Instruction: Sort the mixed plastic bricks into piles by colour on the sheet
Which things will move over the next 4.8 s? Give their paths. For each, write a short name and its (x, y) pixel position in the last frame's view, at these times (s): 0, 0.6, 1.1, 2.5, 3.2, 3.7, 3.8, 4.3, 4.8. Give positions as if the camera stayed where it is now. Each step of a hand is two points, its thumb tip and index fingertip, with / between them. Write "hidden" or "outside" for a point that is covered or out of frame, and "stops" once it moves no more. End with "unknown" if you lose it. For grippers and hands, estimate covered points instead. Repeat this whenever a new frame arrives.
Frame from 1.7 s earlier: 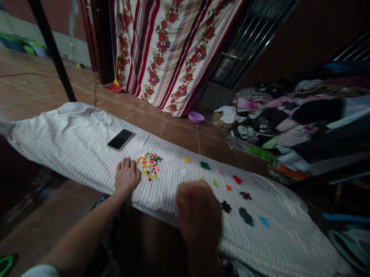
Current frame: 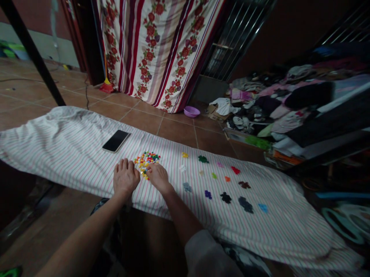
light blue brick: hidden (151, 165) (168, 180) (267, 214) (262, 214) (264, 213) (267, 214) stops
right hand: (149, 171)/(147, 170) (151, 169)/(151, 166) (168, 181)/(169, 180) (274, 221)/(269, 216) (266, 220)/(258, 213) (269, 221)/(261, 213) (271, 223)/(263, 214) (269, 226)/(263, 223) (191, 211)/(185, 208)

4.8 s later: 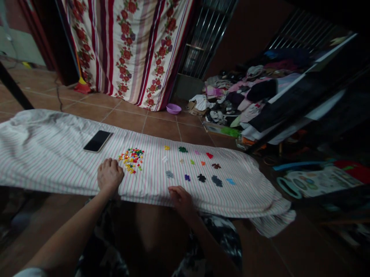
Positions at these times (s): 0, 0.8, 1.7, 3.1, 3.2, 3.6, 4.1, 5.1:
lime green brick: (140, 168) (141, 168) (147, 167) (194, 160) stops
right hand: (172, 191)/(167, 191) (142, 170)/(141, 169) (147, 168)/(147, 168) (197, 162)/(192, 160) (196, 162)/(192, 160) (198, 161)/(193, 160) (164, 160)/(159, 159) (143, 168)/(142, 167)

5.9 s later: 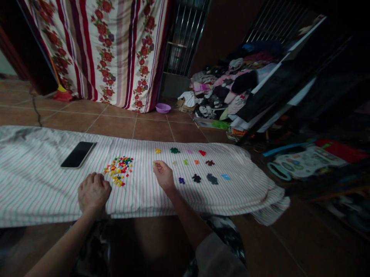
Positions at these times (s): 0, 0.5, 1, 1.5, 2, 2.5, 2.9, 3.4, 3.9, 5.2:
lime green brick: (154, 165) (189, 160) (187, 161) (185, 161) (185, 161) (185, 161) (185, 161) hidden hidden hidden
white brick: hidden hidden hidden hidden hidden hidden hidden hidden (121, 170) (158, 162)
right hand: (154, 166)/(152, 164) (192, 161)/(189, 160) (191, 162)/(187, 161) (190, 159)/(187, 158) (143, 168)/(139, 166) (130, 170)/(125, 168) (125, 169)/(121, 167) (122, 170)/(122, 168) (122, 170)/(122, 168) (161, 164)/(158, 163)

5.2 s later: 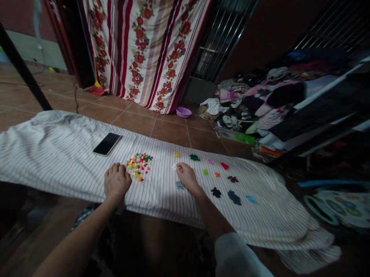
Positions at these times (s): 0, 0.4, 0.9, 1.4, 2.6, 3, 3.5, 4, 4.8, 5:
orange brick: hidden hidden (149, 168) (149, 168) (194, 168) (220, 175) stops
right hand: (179, 169)/(176, 168) (179, 167)/(175, 166) (153, 172)/(149, 170) (149, 169)/(148, 169) (194, 170)/(191, 167) (223, 177)/(218, 175) (223, 177)/(218, 175) (223, 176)/(218, 173) (156, 178)/(152, 175) (141, 183)/(140, 177)

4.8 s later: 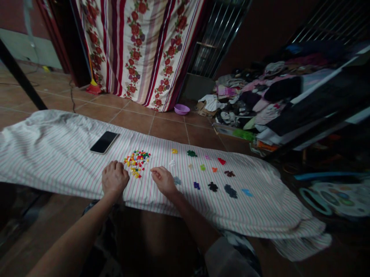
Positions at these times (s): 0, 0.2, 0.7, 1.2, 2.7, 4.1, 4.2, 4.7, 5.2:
red brick: hidden hidden hidden (142, 169) (155, 166) (225, 162) stops
right hand: (153, 174)/(150, 172) (139, 179)/(138, 174) (143, 169)/(140, 166) (142, 173)/(139, 169) (155, 169)/(153, 166) (228, 162)/(225, 160) (228, 162)/(225, 160) (200, 158)/(203, 167) (151, 167)/(147, 163)

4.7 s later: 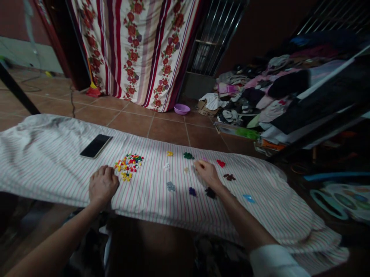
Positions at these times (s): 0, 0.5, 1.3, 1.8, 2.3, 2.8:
pile of mixed coloured bricks: (129, 165) (129, 165) (129, 165) (135, 166) (136, 169) (138, 168)
small white brick: hidden (140, 165) (144, 167) (147, 167) stops
left hand: (113, 175)/(113, 170) (112, 175)/(114, 170) (128, 172)/(123, 161) (132, 165)/(135, 156) (142, 164)/(147, 161) (141, 183)/(144, 167)
right hand: (195, 161)/(198, 171) (142, 172)/(139, 168) (146, 170)/(143, 168) unknown

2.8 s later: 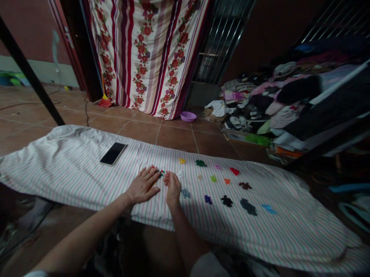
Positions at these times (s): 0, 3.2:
left hand: (157, 191)/(159, 175) (131, 189)/(128, 177)

